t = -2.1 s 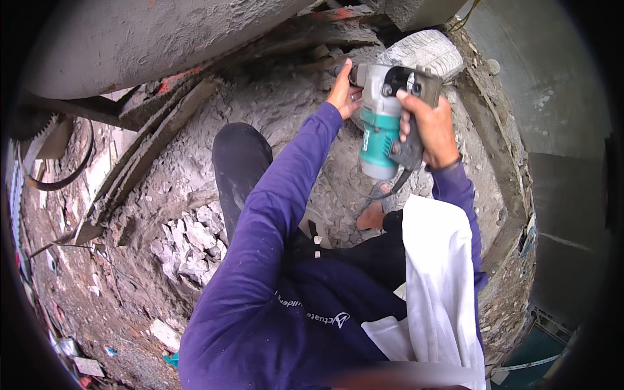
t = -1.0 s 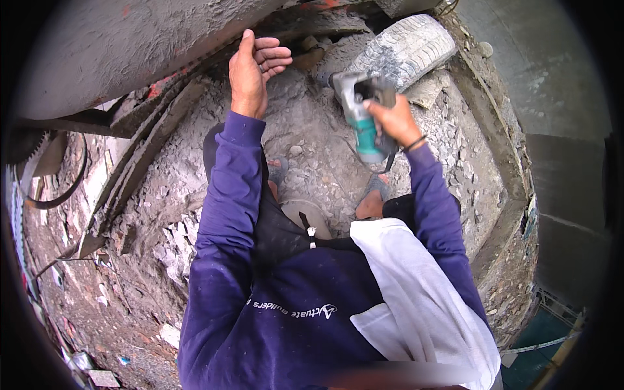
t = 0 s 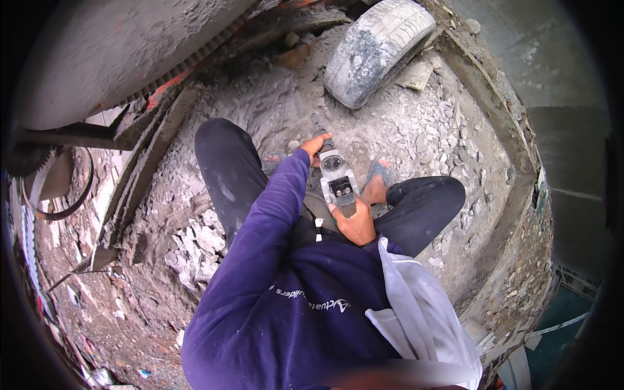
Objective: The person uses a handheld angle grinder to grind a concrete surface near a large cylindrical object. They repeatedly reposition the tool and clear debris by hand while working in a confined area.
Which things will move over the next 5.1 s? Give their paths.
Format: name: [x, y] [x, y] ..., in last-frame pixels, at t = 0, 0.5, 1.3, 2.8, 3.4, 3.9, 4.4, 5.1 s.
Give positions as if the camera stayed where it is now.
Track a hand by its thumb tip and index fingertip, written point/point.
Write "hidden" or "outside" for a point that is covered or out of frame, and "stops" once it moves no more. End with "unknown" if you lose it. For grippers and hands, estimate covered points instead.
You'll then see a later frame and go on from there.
teal and gray corded power tool (rotary hammer): [336, 180] [343, 139] [328, 98] [327, 15] [331, 17] [334, 13] [332, 38] [335, 39]
left hand: [331, 133]/[329, 144] [325, 87]/[329, 99] [312, 59]/[315, 79] outside/[300, 5] [317, 3]/[312, 9] [340, 13]/[320, 4] outside [352, 3]/outside
right hand: [333, 205]/[339, 197] [342, 160]/[349, 142] [319, 102]/[326, 98] outside outside outside outside outside

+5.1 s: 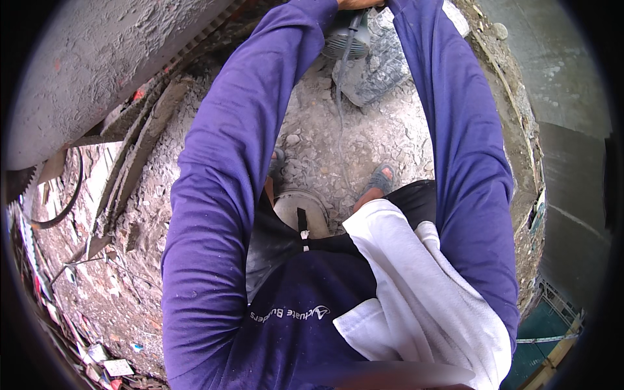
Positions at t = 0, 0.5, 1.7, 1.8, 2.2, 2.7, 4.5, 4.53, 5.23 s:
teal and gray corded power tool (rotary hammer): [349, 33] [349, 33] [351, 46] [352, 47] [333, 73] [351, 144] [234, 143] [234, 140] [254, 110]
left hand: outside outside [379, 11]/outside [376, 21]/outside [353, 112]/[331, 79] [349, 191]/[347, 169] [225, 140]/[211, 142] [226, 140]/[213, 141] [239, 117]/[213, 112]
right hand: outside outside outside outside [325, 45]/[332, 58] [357, 151]/[361, 154] [312, 120]/[327, 116] [312, 118]/[328, 113] [319, 106]/[329, 103]

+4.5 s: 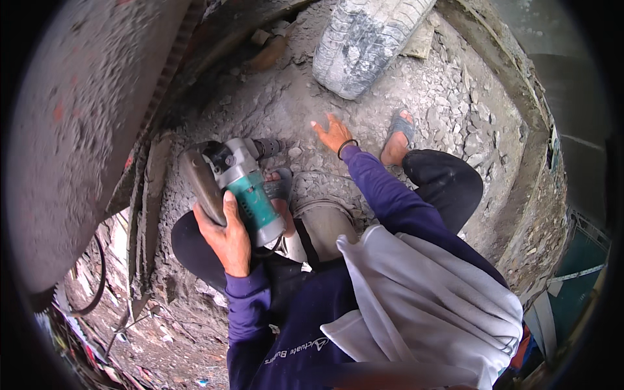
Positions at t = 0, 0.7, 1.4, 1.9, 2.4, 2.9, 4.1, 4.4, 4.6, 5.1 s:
teal and gray corded power tool (rotary hammer): [237, 185] [247, 147] [243, 151] [246, 149] [265, 152] [342, 172] [312, 1] outside outside outside
left hand: [228, 190]/[216, 192] [234, 165]/[206, 165] [229, 168]/[198, 165] [229, 162]/[200, 162] [268, 166]/[249, 159] [380, 207]/[357, 179] [366, 68]/[330, 5] [309, 1]/outside [273, 3]/outside [255, 42]/[266, 48]
right hand: [311, 125]/[326, 114] [315, 107]/[324, 100] [346, 117]/[351, 110] [346, 139]/[346, 127] [364, 170]/[365, 158] [357, 149]/[358, 147] outside outside outside outside

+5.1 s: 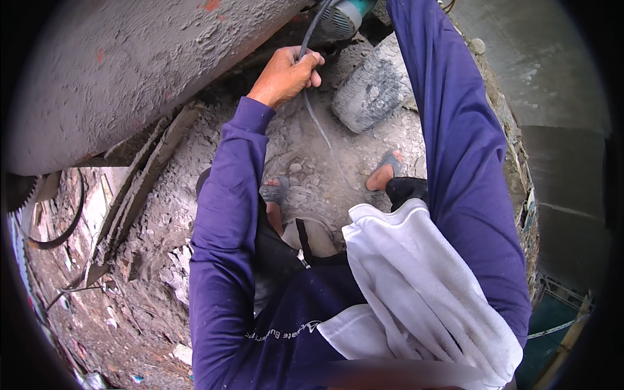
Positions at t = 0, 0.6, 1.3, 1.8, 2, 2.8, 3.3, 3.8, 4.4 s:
teal and gray corded power tool (rotary hammer): [348, 12] [350, 20] [327, 47] [301, 64] [311, 51] [329, 146] [361, 140] [376, 128] [377, 33]
left hand: [319, 56]/[321, 64] [321, 50]/[317, 57] [314, 47]/[298, 82] [273, 59]/[259, 67] [301, 46]/[277, 47] [332, 169]/[309, 162] [322, 132]/[334, 140] [345, 109]/[389, 118] [343, 21]/[374, 37]
right hand: outside outside outside [283, 32]/[296, 39] [278, 31]/[287, 43] [313, 181]/[323, 159] [364, 139]/[370, 131] [400, 89]/[403, 91] outside

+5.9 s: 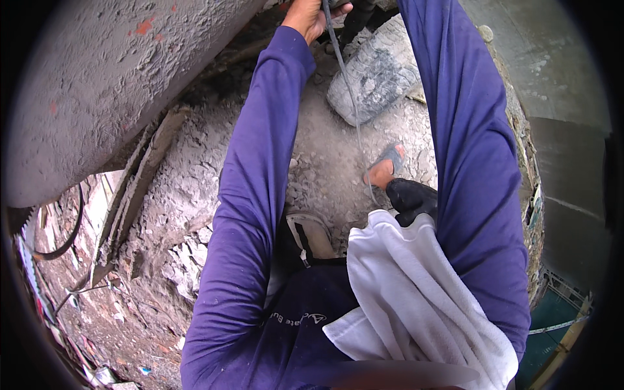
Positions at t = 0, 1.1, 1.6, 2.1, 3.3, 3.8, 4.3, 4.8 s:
teal and gray corded power tool (rotary hammer): hidden [348, 12] [343, 10] [345, 8] [339, 14] [343, 14] [335, 25] [330, 29]
left hand: outside outside/[329, 2] outside/[332, 0] outside [323, 5]/[320, 8] [340, 33]/[329, 13] [339, 51]/[326, 36] [339, 47]/[328, 39]

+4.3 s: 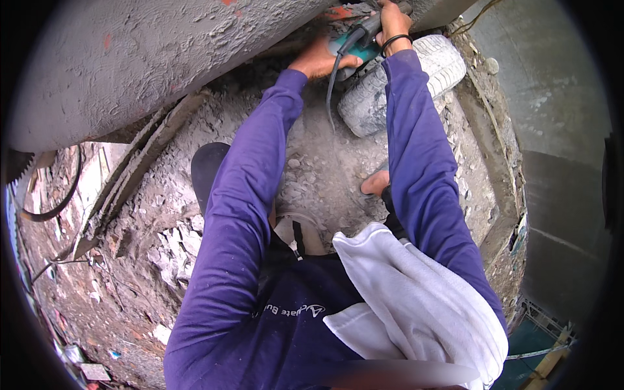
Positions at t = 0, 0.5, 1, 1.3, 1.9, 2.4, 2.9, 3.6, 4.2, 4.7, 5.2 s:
teal and gray corded power tool (rotary hammer): [361, 41] [355, 44] [343, 53] [337, 76] [322, 97] [332, 62] [317, 122] [318, 121] [303, 129] [332, 113] [289, 164]
left hand: [362, 66]/[350, 50] [360, 61]/[350, 52] [347, 72]/[341, 66] [341, 102]/[331, 84] [322, 124]/[307, 97] [340, 82]/[334, 72] [294, 141]/[294, 125] [293, 140]/[294, 131] [274, 141]/[279, 142] [328, 158]/[306, 124] [299, 189]/[281, 179]
right hand: [382, 0]/[379, 7] outside/[373, 2] [359, 5]/[353, 9] [347, 34]/[348, 42] [322, 65]/[334, 66] [342, 13]/[338, 18] [307, 122]/[323, 111] [301, 122]/[310, 121] [283, 139]/[297, 133] [333, 84]/[334, 91] [277, 128]/[281, 134]

